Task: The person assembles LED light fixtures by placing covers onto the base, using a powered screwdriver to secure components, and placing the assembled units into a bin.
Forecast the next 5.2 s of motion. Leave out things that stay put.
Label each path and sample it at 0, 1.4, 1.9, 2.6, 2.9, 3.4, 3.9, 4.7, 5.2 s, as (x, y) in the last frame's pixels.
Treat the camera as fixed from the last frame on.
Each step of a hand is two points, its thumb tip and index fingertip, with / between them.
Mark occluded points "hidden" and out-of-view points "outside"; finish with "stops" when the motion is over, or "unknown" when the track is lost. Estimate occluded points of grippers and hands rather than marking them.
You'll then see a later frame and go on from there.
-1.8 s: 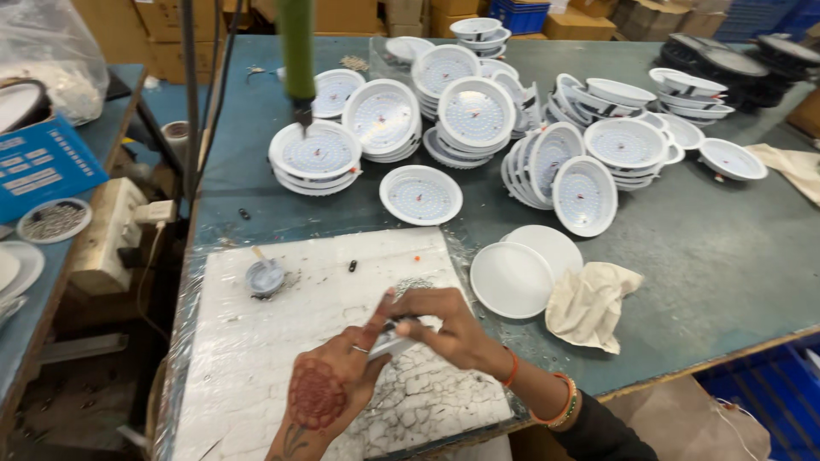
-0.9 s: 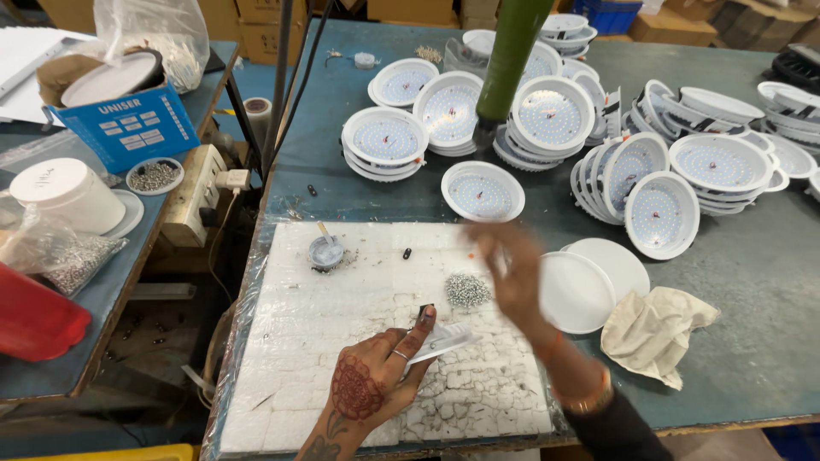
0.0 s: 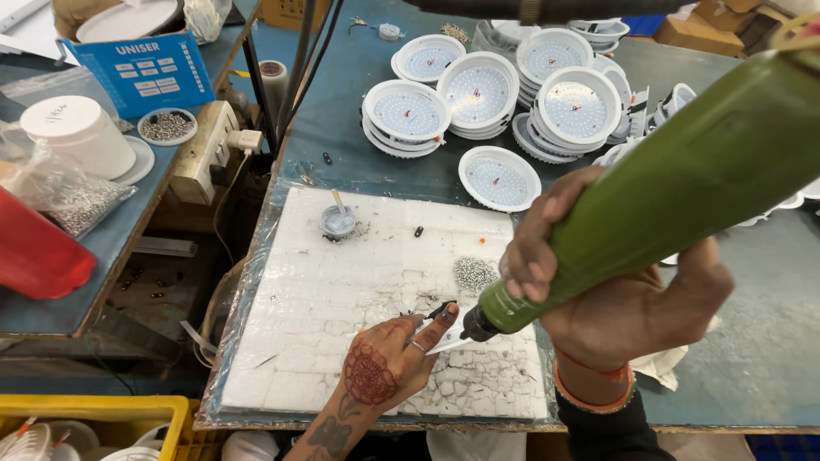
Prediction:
green powered screwdriver: (653, 199) (634, 208) (634, 236) (464, 129) stops
round white light fixture with cover: (445, 336) (444, 337) (441, 333) (392, 306) (381, 303) (411, 322) (413, 287) (433, 278) (440, 292)
left hand: (434, 347)/(453, 305) (433, 348)/(456, 310) (433, 345)/(458, 304) (389, 310)/(307, 244) (364, 306)/(304, 267) (416, 342)/(406, 274) (423, 292)/(396, 239) (446, 286)/(412, 261) (441, 305)/(424, 271)
right hand: (718, 236)/(565, 223) (676, 241)/(544, 238) (679, 276)/(539, 257) (522, 258)/(536, 208) (422, 330)/(426, 294) (431, 333)/(407, 294) (409, 294)/(401, 267) (437, 268)/(425, 251) (445, 285)/(435, 269)

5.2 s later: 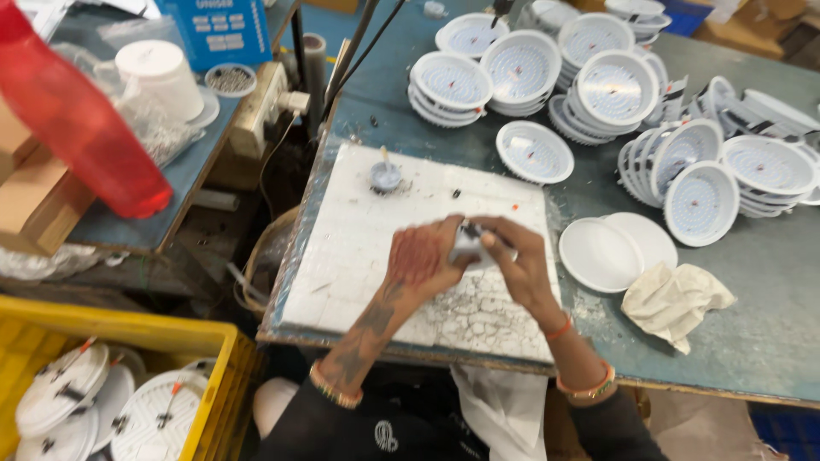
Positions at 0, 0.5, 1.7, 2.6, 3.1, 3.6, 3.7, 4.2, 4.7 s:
green powered screwdriver: (502, 8) (502, 8) (502, 8) (502, 8) (569, 13) (559, 13) (566, 9) (574, 8) (565, 12)
round white light fixture with cover: (477, 246) (445, 293) (449, 272) (452, 255) stops
left hand: (475, 260)/(460, 229) (440, 303)/(466, 264) (437, 285)/(428, 239) (447, 270)/(438, 221) stops
right hand: (485, 235)/(474, 224) (475, 273)/(471, 283) (508, 259)/(502, 252) (526, 200)/(524, 196) (494, 168)/(490, 161) (475, 174)/(473, 163) (483, 172)/(480, 161) (498, 173)/(494, 164) (488, 177)/(485, 165)

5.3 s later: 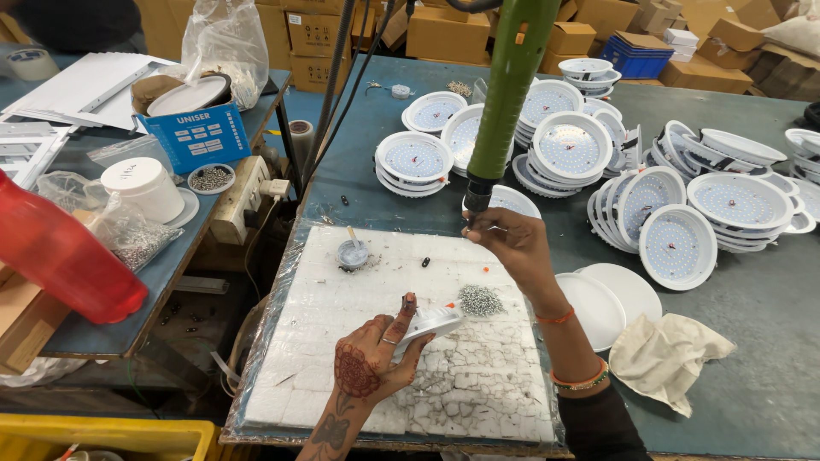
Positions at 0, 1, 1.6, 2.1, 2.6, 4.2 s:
green powered screwdriver: (507, 90) (476, 43) (559, 125) (586, 231) (582, 227) hidden
round white light fixture with cover: (427, 325) (434, 325) (438, 340) (441, 342) (439, 339) (398, 322)
left hand: (427, 338)/(410, 294) (437, 338)/(421, 293) (432, 357)/(426, 320) (437, 363)/(436, 322) (447, 357)/(444, 312) (389, 335)/(351, 300)
right hand: (471, 234)/(470, 222) (483, 62)/(469, 53) (625, 121)/(521, 145) (623, 241)/(524, 239) (591, 253)/(503, 245) unknown

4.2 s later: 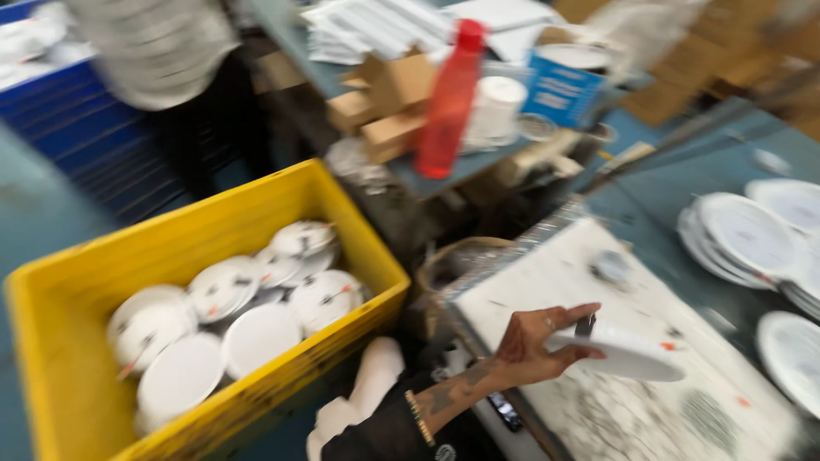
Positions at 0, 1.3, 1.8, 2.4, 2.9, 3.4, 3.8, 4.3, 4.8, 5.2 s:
round white light fixture with cover: (615, 352) (236, 270) hidden hidden hidden hidden hidden hidden hidden hidden
round white LED base: (794, 362) (794, 362) (794, 362) (794, 362) outside outside (617, 358) (619, 361) (640, 366) (640, 366)
left hand: (596, 353)/(586, 298) (208, 280)/(198, 294) unknown

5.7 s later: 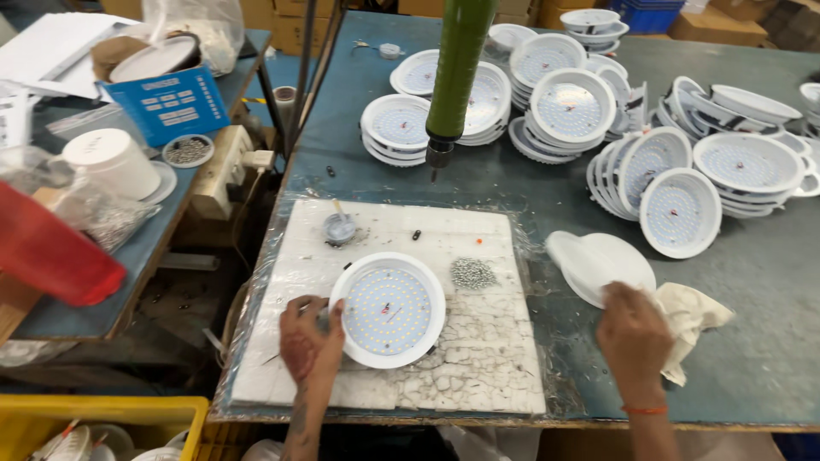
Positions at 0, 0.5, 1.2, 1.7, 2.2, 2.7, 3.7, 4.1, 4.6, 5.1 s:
round white LED base: (387, 310) (383, 301) (364, 329) (364, 329) (364, 329) (377, 309) (367, 353) stops
white diffuser cover disc: (584, 266) (577, 278) (376, 284) (362, 259) (347, 268) (333, 267) (392, 304) (414, 310) (393, 305) (406, 322)
left hand: (342, 306)/(323, 301) (343, 271)/(339, 268) (350, 288)/(337, 241) (317, 272)/(325, 254) (300, 278)/(307, 263) (296, 295)/(297, 278) (340, 306)/(354, 293) (362, 339)/(354, 309) (381, 336)/(345, 296) (375, 347)/(354, 302)
right hand: (610, 301)/(606, 292) (625, 276)/(631, 272) (411, 296)/(412, 287) (423, 287)/(434, 251) (417, 294)/(421, 269) (431, 284)/(431, 261) (424, 341)/(436, 261) (483, 304)/(433, 280) (459, 294)/(431, 274) (470, 312)/(426, 288)

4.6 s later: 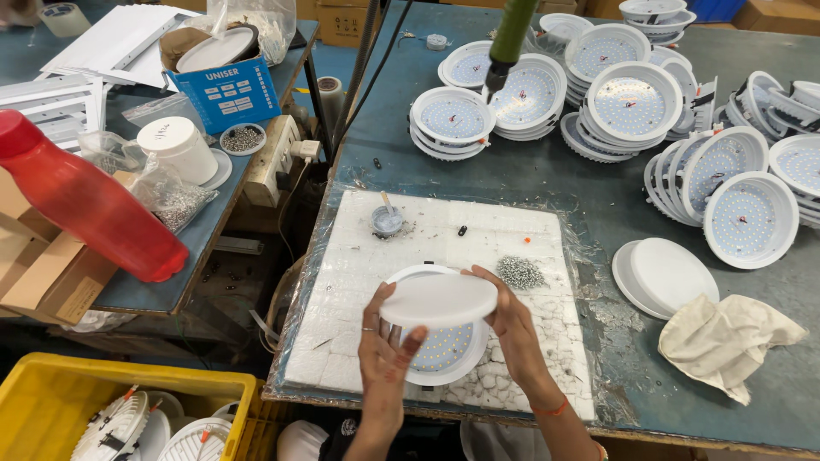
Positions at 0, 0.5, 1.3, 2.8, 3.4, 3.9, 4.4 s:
white diffuser cover disc: (438, 300) (451, 317) (440, 313) stops
left hand: (429, 330)/(390, 287) (422, 340)/(399, 294) (435, 365)/(384, 295) (418, 373)/(405, 290) stops
right hand: (506, 292)/(475, 270) (519, 312)/(469, 284) (500, 310)/(484, 281) (464, 386)/(450, 371) (464, 394)/(448, 376) (466, 398)/(448, 376) (464, 393)/(445, 369)

